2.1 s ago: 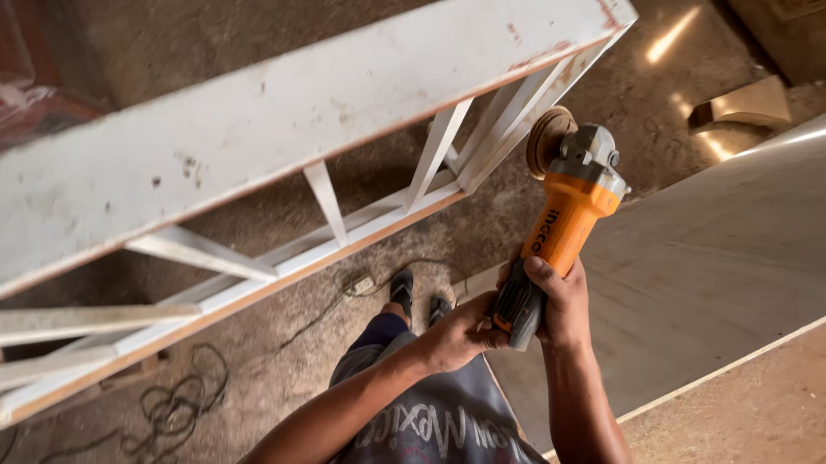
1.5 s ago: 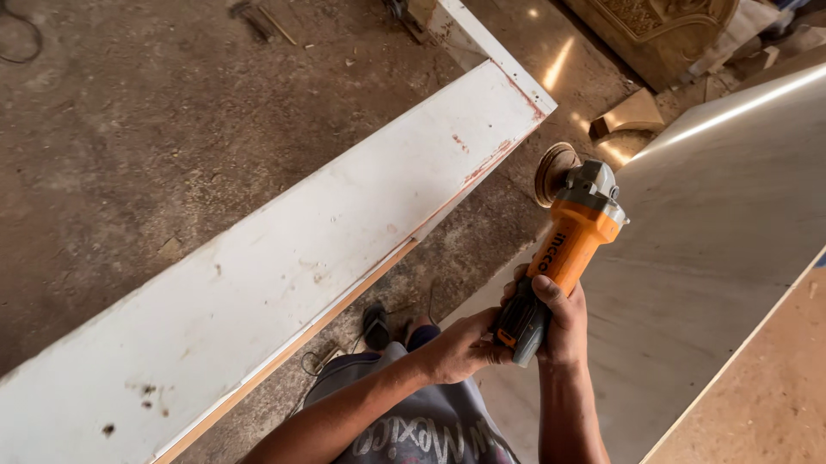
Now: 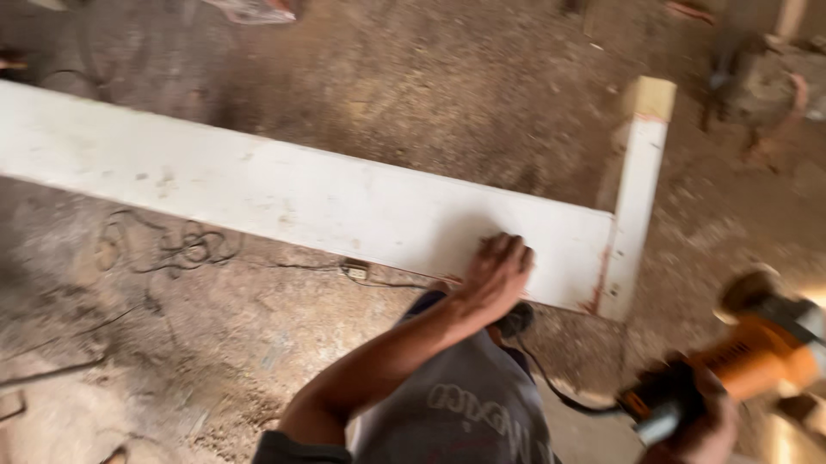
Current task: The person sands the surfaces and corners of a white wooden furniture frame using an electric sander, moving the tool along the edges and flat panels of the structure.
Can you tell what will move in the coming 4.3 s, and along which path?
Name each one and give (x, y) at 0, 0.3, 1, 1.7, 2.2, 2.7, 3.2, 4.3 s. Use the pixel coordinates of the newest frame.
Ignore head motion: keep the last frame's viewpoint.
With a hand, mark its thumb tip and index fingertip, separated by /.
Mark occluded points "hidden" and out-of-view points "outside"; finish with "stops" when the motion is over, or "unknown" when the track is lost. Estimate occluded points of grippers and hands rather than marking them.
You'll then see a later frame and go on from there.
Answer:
orange and gray electric disc sander: (742, 358) (735, 373) (739, 338) (803, 204) (697, 152) (619, 182) (599, 231) (620, 244)
left hand: (519, 264)/(518, 253) (521, 266)/(521, 254) (603, 430)/(626, 412) (807, 372)/(796, 324) outside/(774, 218) (793, 181)/(727, 172) (705, 166)/(628, 255) (682, 157)/(652, 268)
right hand: (695, 372)/(683, 354) (698, 363)/(682, 347) (677, 362)/(677, 344) (792, 267)/(766, 248) (754, 206)/(704, 186) (709, 208)/(667, 207) (661, 204)/(619, 215) (671, 206)/(612, 234)

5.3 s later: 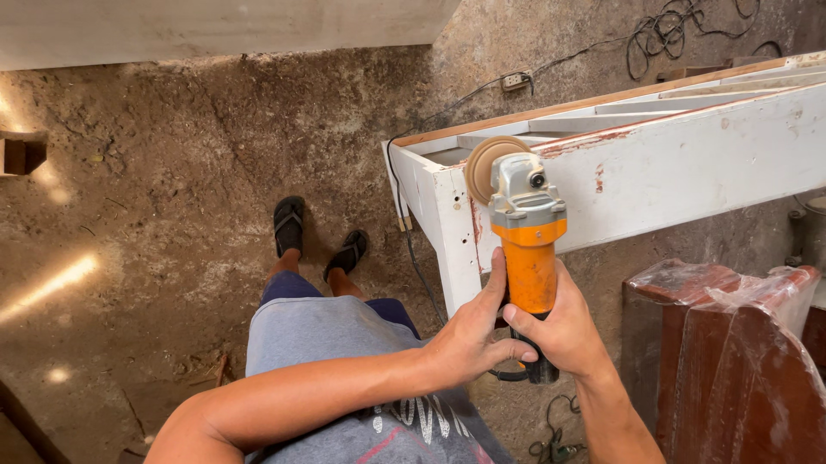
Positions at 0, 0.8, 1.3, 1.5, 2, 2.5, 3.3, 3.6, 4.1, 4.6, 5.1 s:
orange and gray electric disc sander: (529, 254) (507, 259) (505, 266) (521, 269) (512, 252) (533, 262) (524, 262) (529, 264) (529, 257) (521, 249) (557, 277)
left hand: (535, 359)/(489, 245) (520, 361)/(465, 250) (517, 368)/(463, 256) (527, 371)/(481, 255) (522, 349)/(483, 246) (533, 368)/(496, 254) (534, 371)/(486, 255) (533, 372)/(492, 254) (535, 366)/(491, 248) (530, 357)/(480, 239) (552, 383)/(522, 263)
right hand: (507, 309)/(520, 260) (491, 316)/(502, 261) (488, 324)/(502, 272) (498, 322)/(511, 272) (499, 308)/(507, 252) (516, 318)/(522, 269) (505, 315)/(516, 267) (508, 315)/(522, 268) (507, 309)/(520, 266) (502, 301)/(513, 250) (533, 328)/(544, 278)

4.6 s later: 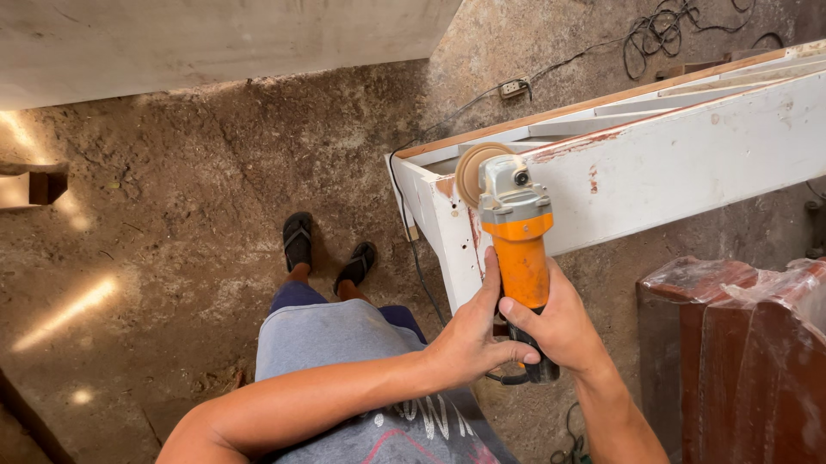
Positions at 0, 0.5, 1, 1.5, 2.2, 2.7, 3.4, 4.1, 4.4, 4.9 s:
orange and gray electric disc sander: (520, 251) (557, 277) (560, 287) (532, 273) (535, 275) (539, 280) (536, 287) (537, 295) stops
left hand: (535, 357)/(480, 244) (558, 382)/(523, 265) (573, 397)/(518, 280) (551, 384)/(493, 270) (552, 386)/(498, 270) (552, 389)/(500, 272) (549, 395)/(501, 279) (551, 403)/(502, 287) (549, 402)/(497, 289) (549, 407)/(498, 292)
right hand: (503, 303)/(513, 253) (536, 328)/(545, 279) (541, 343)/(540, 290) (518, 330)/(522, 277) (518, 328)/(526, 279) (520, 329)/(531, 284) (517, 336)/(529, 292) (519, 344)/(529, 297) stops

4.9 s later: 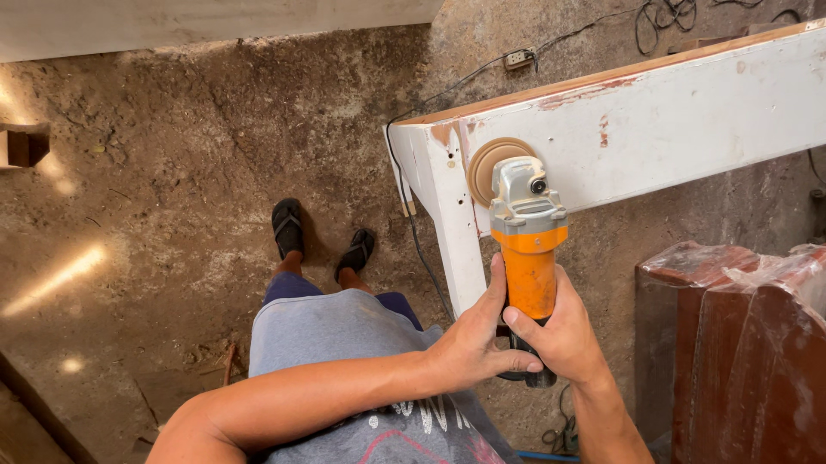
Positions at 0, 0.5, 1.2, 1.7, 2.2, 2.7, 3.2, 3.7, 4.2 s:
orange and gray electric disc sander: (529, 259) (532, 267) (531, 273) (532, 279) (531, 283) (530, 287) (543, 303) (529, 299) (531, 298)
left hand: (539, 371)/(489, 249) (539, 377)/(495, 255) (538, 383)/(495, 260) (535, 387)/(496, 267) (534, 391)/(496, 271) (531, 395)/(495, 276) (537, 419)/(505, 292) (528, 407)/(494, 287) (531, 406)/(498, 285)
right hand: (508, 311)/(523, 266) (509, 316)/(525, 272) (508, 322)/(524, 277) (508, 327)/(526, 280) (506, 330)/(522, 286) (506, 334)/(523, 290) (516, 351)/(530, 299) (504, 346)/(520, 300) (505, 344)/(522, 299)

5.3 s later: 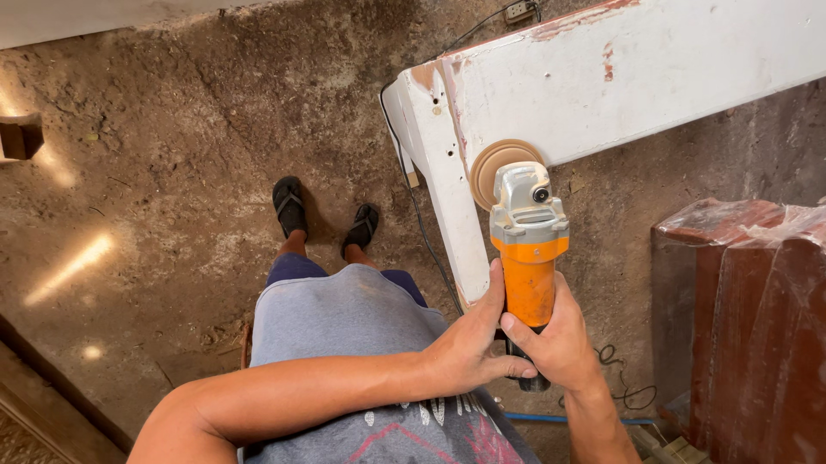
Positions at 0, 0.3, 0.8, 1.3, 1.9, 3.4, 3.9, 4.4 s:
orange and gray electric disc sander: (528, 267) (529, 268) (527, 263) (528, 269) (532, 259) (527, 234) (528, 225) (525, 216)
left hand: (532, 379)/(490, 255) (533, 379)/(489, 256) (536, 374)/(490, 249) (534, 379)/(488, 259) (540, 372)/(493, 248) (542, 347)/(485, 226) (543, 338)/(484, 216) (542, 333)/(481, 212)
right hand: (505, 317)/(523, 271) (504, 316)/(524, 272) (505, 313)/(525, 266) (505, 318)/(526, 273) (509, 312)/(526, 265) (507, 288)/(523, 240) (508, 280)/(521, 232) (506, 274)/(519, 223)

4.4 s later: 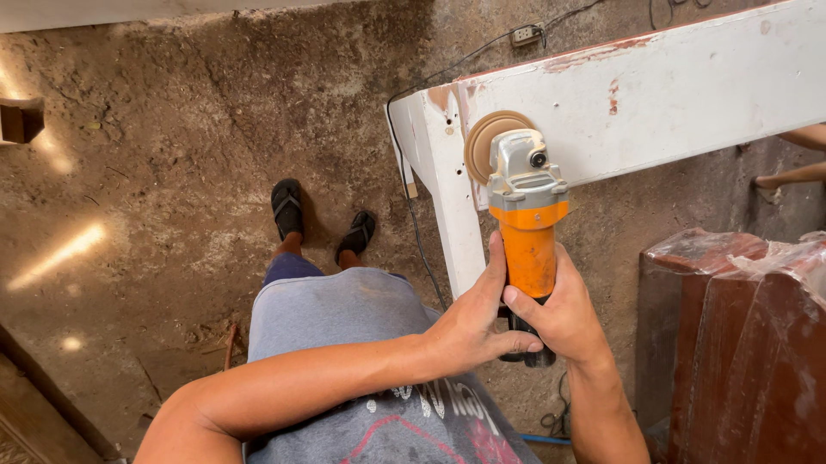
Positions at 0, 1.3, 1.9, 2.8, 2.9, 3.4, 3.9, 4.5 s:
orange and gray electric disc sander: (528, 237) (546, 237) (531, 282) (553, 288) (562, 289) (484, 260) (545, 238) (577, 156)
left hand: (538, 351)/(486, 231) (532, 354)/(504, 223) (531, 394)/(494, 273) (541, 396)/(516, 275) (539, 396)/(528, 279) (428, 382)/(450, 235) (457, 342)/(521, 206) (431, 226)/(526, 129)
right hand: (506, 292)/(521, 243) (512, 288)/(539, 244) (507, 331)/(523, 285) (523, 333)/(539, 289) (527, 333)/(545, 286) (437, 306)/(468, 264) (487, 264)/(514, 237) (503, 171)/(529, 167)

